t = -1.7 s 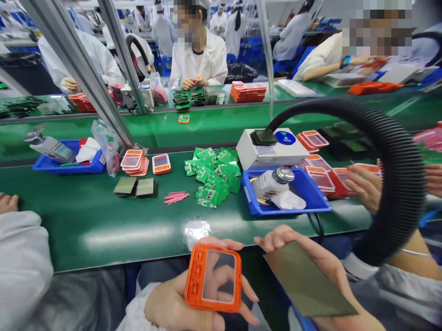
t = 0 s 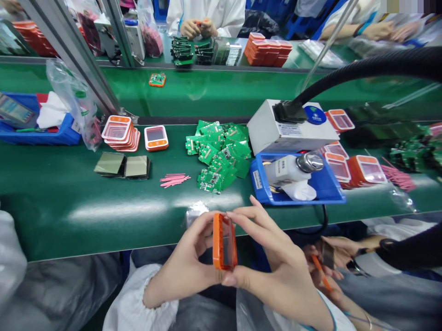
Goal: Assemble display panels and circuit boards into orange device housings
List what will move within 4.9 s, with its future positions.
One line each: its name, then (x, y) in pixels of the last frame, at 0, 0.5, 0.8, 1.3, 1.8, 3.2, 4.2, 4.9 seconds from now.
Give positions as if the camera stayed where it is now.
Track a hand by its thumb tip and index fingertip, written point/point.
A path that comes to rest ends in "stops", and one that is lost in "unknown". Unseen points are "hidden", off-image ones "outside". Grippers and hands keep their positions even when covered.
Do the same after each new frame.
orange device housing: (224, 242) (221, 235) (221, 233) (218, 240) (213, 254) (184, 244) (195, 265) (200, 276)
display panel with white back: (229, 242) (228, 236) (229, 234) (223, 244) (214, 259) (184, 249) (195, 272) (199, 283)
pink connector strip: hidden hidden hidden hidden hidden hidden (171, 182) (199, 261)
left hand: (242, 290)/(226, 216) (243, 280)/(225, 212) (241, 278)/(222, 213) (230, 281)/(223, 213) (195, 283)/(232, 232) (169, 252)/(192, 228) (197, 270)/(207, 246) (198, 283)/(207, 244)
right hand: (219, 268)/(225, 215) (223, 252)/(228, 210) (222, 254)/(229, 216) (229, 276)/(222, 235) (207, 287)/(209, 262) (180, 177)/(179, 180) (177, 181)/(177, 188) (231, 265)/(217, 271)

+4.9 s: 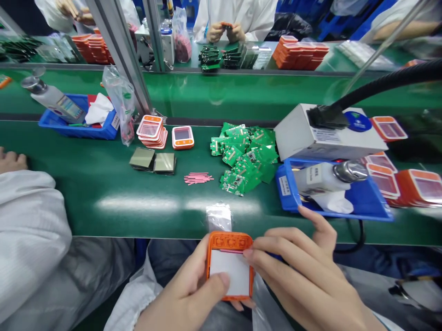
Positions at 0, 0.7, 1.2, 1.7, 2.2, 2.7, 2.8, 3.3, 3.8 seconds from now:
orange device housing: (230, 267) (236, 274) (235, 271) (234, 267) (231, 259) (207, 224) (208, 224) (212, 232) (212, 234)
display panel with white back: (229, 273) (236, 281) (236, 278) (234, 273) (231, 265) (207, 229) (208, 228) (212, 236) (212, 240)
pink connector strip: (232, 251) (232, 256) (231, 254) (230, 250) (231, 243) (206, 214) (207, 213) (212, 220) (211, 222)
green circuit board: (232, 182) (232, 182) (232, 182) (232, 182) (232, 182) (232, 182) (232, 182) (227, 181) (236, 193)
left hand: (231, 272)/(235, 239) (238, 279)/(237, 243) (239, 278)/(241, 239) (236, 271)/(242, 239) (233, 261)/(237, 236) (194, 216)/(210, 208) (194, 213)/(213, 207) (198, 218)/(220, 213) (198, 227)/(213, 207)
right hand: (267, 259)/(251, 263) (268, 268)/(247, 269) (260, 267)/(248, 270) (255, 263)/(247, 263) (257, 254)/(254, 251) (230, 194)/(232, 178) (230, 190)/(229, 175) (247, 194)/(216, 180) (241, 205)/(234, 180)

